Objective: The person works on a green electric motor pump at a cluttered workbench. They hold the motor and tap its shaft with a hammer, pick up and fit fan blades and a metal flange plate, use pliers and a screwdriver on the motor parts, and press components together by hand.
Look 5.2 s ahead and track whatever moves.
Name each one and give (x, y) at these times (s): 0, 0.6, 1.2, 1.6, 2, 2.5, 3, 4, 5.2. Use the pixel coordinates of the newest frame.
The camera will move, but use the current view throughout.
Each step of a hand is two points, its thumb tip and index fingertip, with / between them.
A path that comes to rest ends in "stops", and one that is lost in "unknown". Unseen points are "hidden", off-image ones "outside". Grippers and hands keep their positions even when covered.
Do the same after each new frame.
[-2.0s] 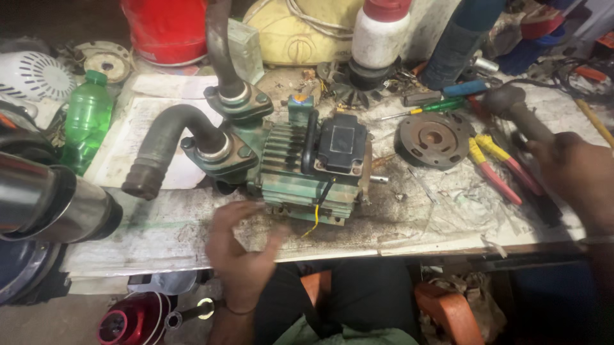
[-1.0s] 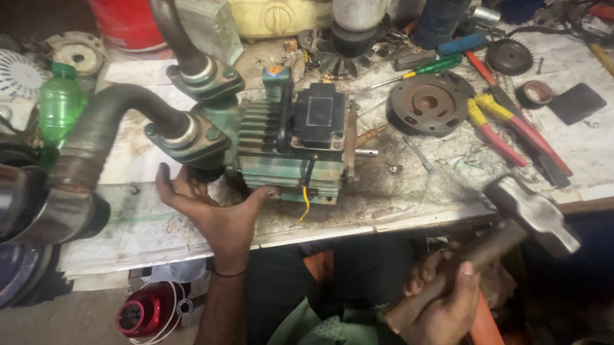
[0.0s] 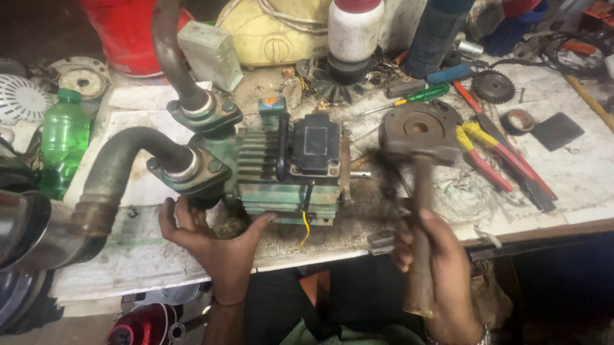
green electric motor pump: (273, 168) (272, 168) (278, 167) (277, 167) (279, 169) (278, 169) (292, 168) (304, 161) (288, 166)
hammer with wooden handle: (421, 196) (432, 181) (498, 134) (505, 144) stops
left hand: (269, 214)/(165, 202) (255, 215)/(162, 203) (195, 177)/(189, 157) (193, 168)/(189, 148) (199, 170)/(192, 148) (210, 181)/(209, 159) (235, 212)/(200, 159) (215, 188)/(207, 164) (213, 171)/(196, 152)
right hand: (431, 214)/(415, 217) (436, 210)/(420, 207) (472, 157)/(486, 128) (363, 179)/(373, 168) (370, 166)/(364, 166) (369, 170)/(364, 173) (373, 143)/(373, 168) (379, 138)/(391, 161) (380, 136)/(375, 161)

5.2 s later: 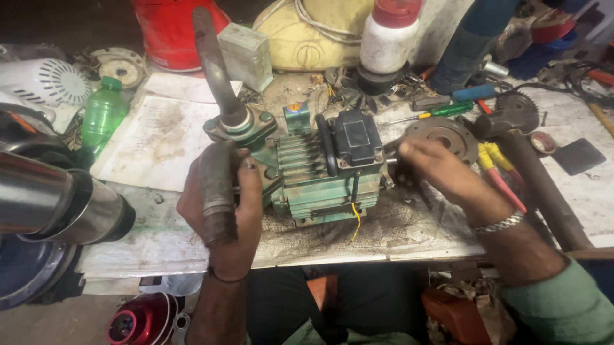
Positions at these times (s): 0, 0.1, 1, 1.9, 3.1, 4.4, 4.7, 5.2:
green electric motor pump: (312, 168) (312, 167) (310, 169) (305, 167) (305, 167) (278, 169) stops
left hand: (248, 164)/(235, 146) (249, 159)/(232, 148) (251, 155)/(233, 146) (246, 159)/(236, 155) (247, 160)/(238, 150) (186, 108)/(188, 110) (196, 115)/(192, 116) (190, 123)/(185, 125)
right hand: (402, 147)/(394, 171) (398, 164)/(394, 168) (396, 145)/(395, 171) (386, 155)/(389, 176) (391, 153)/(382, 161) (368, 190)/(379, 219) (369, 212)/(384, 203) (388, 192)/(400, 202)

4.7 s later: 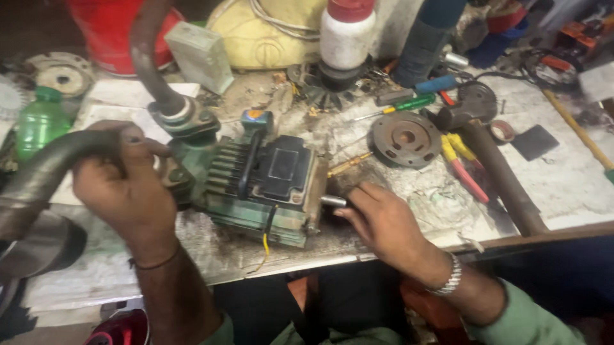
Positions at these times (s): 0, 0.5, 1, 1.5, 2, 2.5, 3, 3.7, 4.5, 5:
green electric motor pump: (242, 179) (241, 178) (240, 179) (243, 180) (241, 179) (240, 180) (235, 182) (243, 180) (247, 188) (253, 188)
round metal flange plate: (405, 139) (405, 139) (405, 139) (405, 139) (403, 140) (401, 183) (395, 188) (394, 180) stops
white jar with red lid: (346, 32) (346, 32) (346, 32) (346, 32) (346, 32) (346, 32) (346, 32) (345, 34) (238, 52) (236, 65)
left hand: (135, 127)/(133, 128) (131, 136)/(126, 138) (131, 141)/(126, 139) (136, 143)/(139, 146) (132, 146)/(130, 143) (133, 145)/(129, 146) (124, 160)/(110, 157) (132, 144)/(128, 145) (131, 158)/(136, 157) (138, 166)/(134, 161)
right hand: (337, 213)/(353, 203) (356, 191)/(370, 199) (488, 158)/(506, 147) (512, 131)/(521, 133) (403, 188)/(411, 114) (401, 229)/(415, 153) (381, 231)/(413, 166) (336, 60)/(375, 6) (241, 82)/(246, 7) (250, 98)/(242, 30)

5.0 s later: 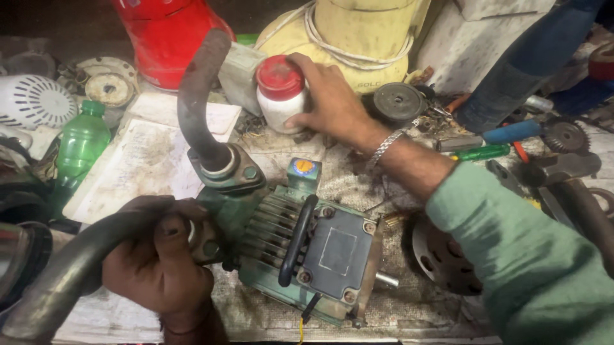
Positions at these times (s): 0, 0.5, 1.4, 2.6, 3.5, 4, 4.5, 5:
green electric motor pump: (288, 245) (284, 244) (284, 241) (282, 234) (281, 239) (282, 238) (274, 236) (274, 236)
black round pulley: (397, 103) (397, 103) (397, 103) (397, 103) (438, 107) (440, 113) stops
grey-green fan blade wheel: (373, 131) (373, 131) (373, 131) (373, 131) (373, 131) (418, 122) (493, 197) (513, 205)
left hand: (167, 217)/(164, 204) (162, 211)/(165, 199) (163, 207)/(163, 196) (166, 200)/(165, 190) (163, 207)/(163, 192) (163, 206)/(162, 193) (157, 213)/(152, 201) (157, 216)/(146, 197)
right hand: (291, 124)/(293, 55) (309, 144)/(290, 136) (346, 128)/(338, 123) (426, 148)/(433, 91) (410, 131)/(423, 120) (446, 131)/(452, 135) (515, 218)/(527, 211) (447, 246)/(446, 231)

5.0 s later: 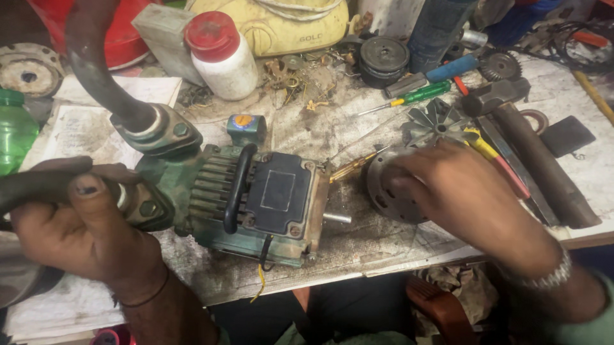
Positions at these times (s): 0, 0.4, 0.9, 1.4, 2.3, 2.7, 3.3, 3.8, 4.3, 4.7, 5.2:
green electric motor pump: (230, 199) (228, 197) (230, 199) (230, 199) (230, 198) (223, 198) (214, 195) (207, 197) (206, 198) (209, 196) (215, 197)
bunch of small dark screws: hidden hidden hidden (291, 89) (343, 58) (456, 170) (451, 186) (423, 197) (420, 195) hidden hidden
left hand: (93, 191)/(79, 176) (86, 181)/(80, 173) (87, 186)/(79, 172) (87, 181)/(86, 170) (92, 184)/(87, 174) (83, 183)/(75, 174) (85, 183)/(83, 176) (90, 184)/(92, 179) (86, 185)/(93, 180) (79, 184)/(91, 179) (78, 186)/(98, 181)
right hand: (399, 183)/(398, 170) (320, 103)/(307, 88) (297, 104)/(288, 82) (297, 106)/(294, 93) (341, 68)/(337, 57) (458, 172)/(454, 156) (463, 194)/(461, 178) (432, 198)/(435, 169) (427, 181)/(435, 164) (392, 203)/(386, 184) (395, 199)/(397, 188)

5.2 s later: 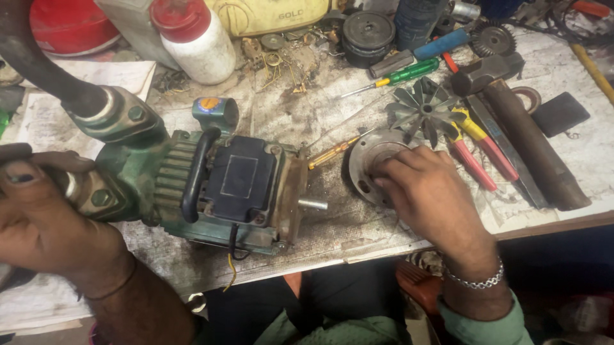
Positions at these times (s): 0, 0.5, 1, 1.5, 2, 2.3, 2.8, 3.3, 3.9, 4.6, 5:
green electric motor pump: (192, 186) (193, 186) (193, 183) (192, 185) (187, 183) (181, 183) (169, 189) (173, 186) (205, 183) (210, 181) (210, 181)
hammer with wooden handle: (519, 121) (519, 121) (519, 121) (519, 121) (515, 121) (520, 120) (579, 102) (583, 58) stops
left hand: (38, 177)/(63, 172) (33, 178)/(63, 173) (28, 178)/(65, 173) (27, 178)/(72, 173) (28, 183)/(75, 177) (40, 184)/(73, 176) (54, 188)/(71, 180) (57, 184)/(60, 174) (40, 166)/(24, 157) (331, 228)/(348, 205) (325, 205)/(336, 199)
right hand: (380, 184)/(383, 173) (371, 187)/(374, 176) (401, 167)/(408, 161) (441, 152)/(441, 141) (512, 161)/(549, 146) (523, 152)/(549, 140) (567, 147)/(597, 141) (517, 78)/(514, 72) (496, 99)/(507, 84) (381, 196)/(380, 179) (446, 145)/(459, 125)

